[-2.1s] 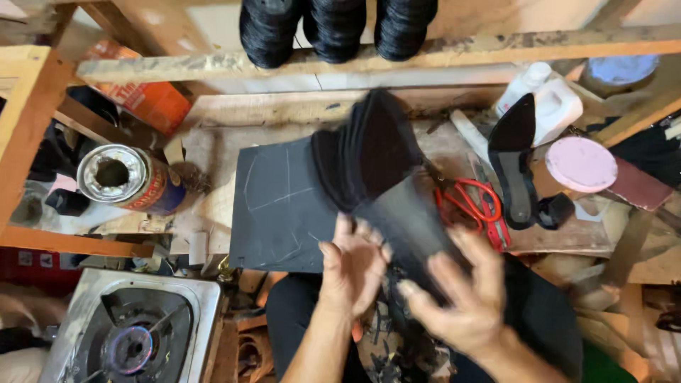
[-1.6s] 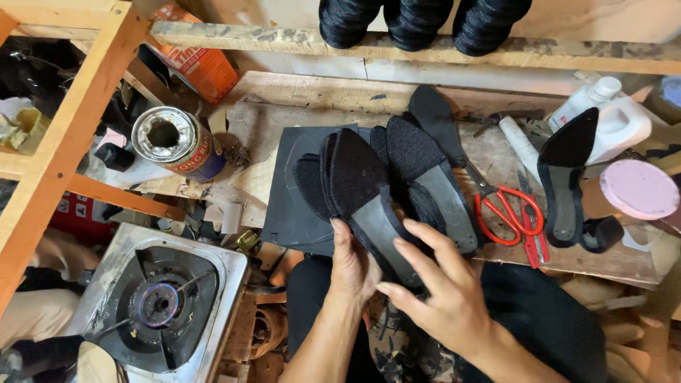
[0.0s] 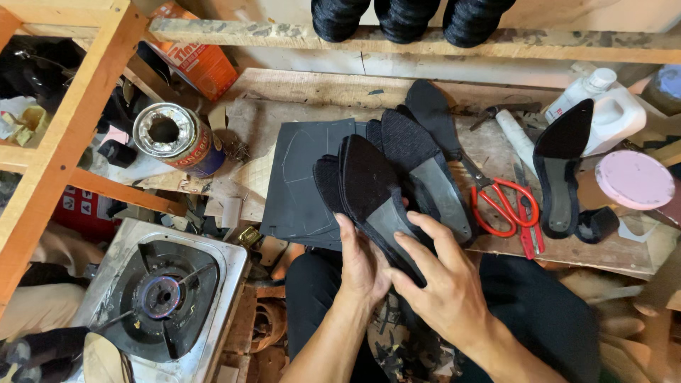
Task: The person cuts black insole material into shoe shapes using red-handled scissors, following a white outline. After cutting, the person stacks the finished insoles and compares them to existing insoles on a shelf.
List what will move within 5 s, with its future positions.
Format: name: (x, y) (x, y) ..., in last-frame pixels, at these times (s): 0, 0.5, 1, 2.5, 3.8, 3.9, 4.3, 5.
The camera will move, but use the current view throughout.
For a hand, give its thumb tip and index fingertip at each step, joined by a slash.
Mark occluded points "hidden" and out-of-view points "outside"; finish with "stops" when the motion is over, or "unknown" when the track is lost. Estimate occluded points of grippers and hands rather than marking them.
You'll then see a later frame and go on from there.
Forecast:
thick stack of black insoles: (383, 207) (431, 182) (444, 179) (459, 170) (385, 217) (387, 216) (376, 213) (395, 209)
thin stack of black insoles: (329, 188) (368, 217) (368, 218) (366, 217) (325, 198) (327, 196) (333, 197) (348, 183)
black pointed insole with dark shank: (560, 167) (560, 167) (560, 167) (560, 167) (522, 156) (461, 175) (394, 205) (409, 195)
left hand: (334, 213)/(391, 196) (322, 212)/(394, 193) (311, 224)/(390, 196) (307, 229)/(387, 194) (345, 223)/(393, 205) (350, 222)/(394, 204) (358, 222)/(369, 202) (373, 206)/(378, 193)
right hand: (395, 272)/(403, 235) (431, 252)/(452, 218) (436, 246)/(459, 200) (440, 249)/(477, 182) (521, 208)/(541, 189) (469, 236)/(487, 209) (403, 263)/(416, 236) (430, 238)/(421, 224)

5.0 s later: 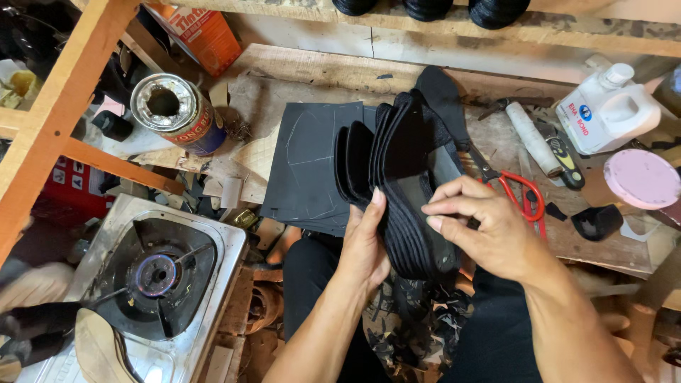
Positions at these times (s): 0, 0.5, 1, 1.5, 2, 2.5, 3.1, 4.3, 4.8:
thick stack of black insoles: (399, 197) (399, 193) (401, 194) (397, 194) (377, 203) (347, 193) (344, 192) (382, 183) (390, 187)
thin stack of black insoles: (352, 168) (352, 163) (357, 170) (352, 173) (322, 180) (287, 176) (285, 176) (324, 166) (331, 168)
black pointed insole with dark shank: (417, 183) (417, 179) (420, 181) (416, 184) (528, 150) (517, 167) stops
fuzzy black insole with grey shank: (445, 162) (445, 162) (445, 162) (445, 162) (445, 162) (445, 162) (468, 159) (467, 167) (467, 167)
left hand: (377, 192)/(382, 180) (382, 191)/(378, 169) (389, 202)/(377, 170) (382, 207)/(375, 176) (348, 212)/(360, 189) (316, 205)/(330, 181) (312, 204)/(330, 182) (351, 192)/(358, 176) (361, 198)/(359, 171)
right hand: (434, 227)/(426, 213) (426, 236)/(425, 206) (431, 254)/(430, 219) (420, 255)/(425, 223) (509, 192)/(524, 182) (439, 213)/(457, 189) (478, 194)/(483, 182) (397, 233)/(412, 205) (402, 245)/(413, 216)

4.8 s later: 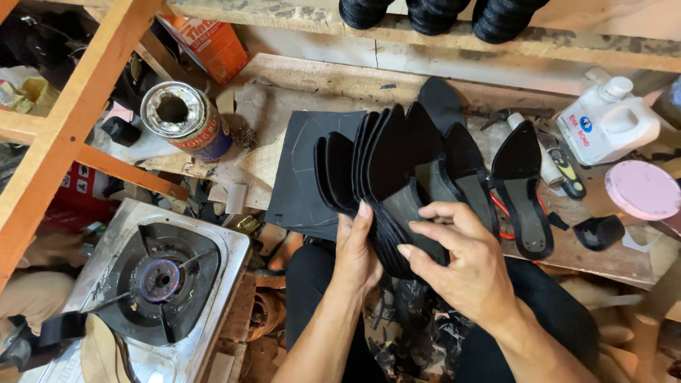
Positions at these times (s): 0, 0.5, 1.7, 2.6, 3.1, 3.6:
thick stack of black insoles: (394, 195) (394, 199) (343, 204) (335, 200) stops
thin stack of black insoles: (335, 176) (338, 178) (283, 187) (276, 184) stops
black pointed insole with grey shank: (430, 160) (430, 160) (456, 159) (469, 145) (469, 160) (451, 160)
left hand: (365, 205)/(362, 179) (367, 210)/(367, 185) (313, 218)/(329, 195) (306, 212)/(326, 191) stops
right hand: (405, 252)/(416, 224) (406, 259)/(414, 229) (461, 202)/(473, 184) (473, 191)/(489, 176) (463, 210)/(479, 198) (449, 204)/(463, 183)

